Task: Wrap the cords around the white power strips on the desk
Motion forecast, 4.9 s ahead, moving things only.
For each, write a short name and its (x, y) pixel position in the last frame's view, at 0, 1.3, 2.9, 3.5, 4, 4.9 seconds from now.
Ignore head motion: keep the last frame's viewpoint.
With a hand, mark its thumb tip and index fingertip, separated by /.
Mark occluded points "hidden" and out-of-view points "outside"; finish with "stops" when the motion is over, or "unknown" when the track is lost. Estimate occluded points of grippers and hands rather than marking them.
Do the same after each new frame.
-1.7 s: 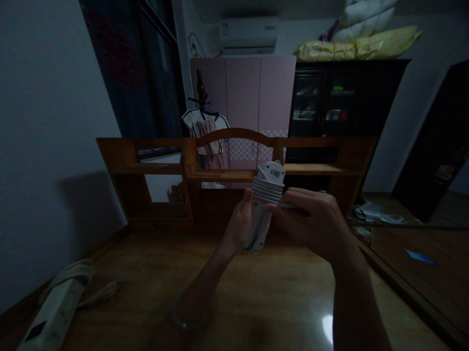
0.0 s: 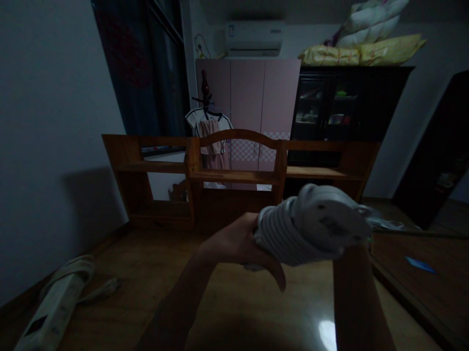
white power strip with grey cord: (289, 232) (249, 197) (262, 193) (262, 195) (261, 196) (260, 203)
left hand: (289, 292)/(285, 250) (257, 192)/(260, 202) unknown

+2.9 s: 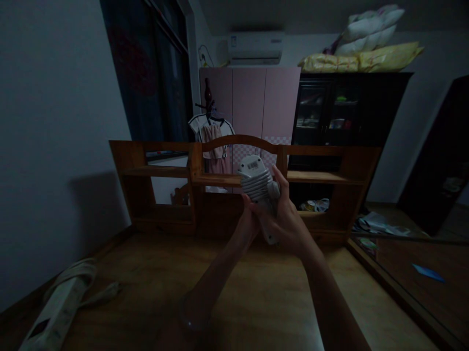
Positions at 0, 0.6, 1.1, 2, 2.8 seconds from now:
white power strip with grey cord: (261, 198) (262, 200) (261, 201) (262, 207) (250, 211)
right hand: (255, 205)/(278, 166) (263, 199)/(268, 172) (264, 205)/(272, 167) (265, 203)/(268, 175) (251, 209)/(259, 173)

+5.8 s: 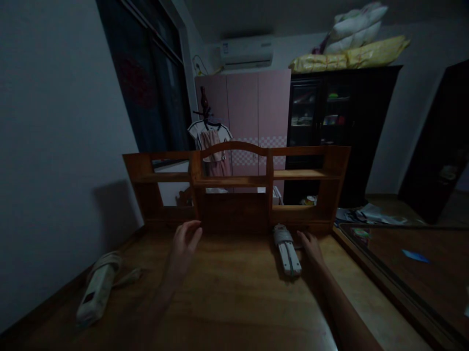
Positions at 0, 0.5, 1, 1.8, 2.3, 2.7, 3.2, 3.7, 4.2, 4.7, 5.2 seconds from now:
white power strip with cream cord: (98, 289) (149, 263) (182, 246) (224, 240) (226, 240) (228, 253) (226, 252) (234, 263) (226, 253) (212, 245) (211, 242)

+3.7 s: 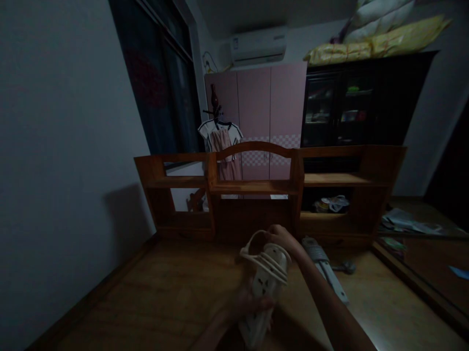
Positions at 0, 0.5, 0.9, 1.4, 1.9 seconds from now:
white power strip with cream cord: (264, 291) (253, 275) (235, 263) (235, 261) hidden
left hand: (271, 299)/(269, 279) (262, 268)/(260, 271) (243, 255)/(241, 259) (246, 256)/(236, 253) unknown
right hand: (265, 236)/(267, 240) (277, 214)/(277, 217) (274, 222)/(273, 225) (252, 252)/(247, 245) unknown

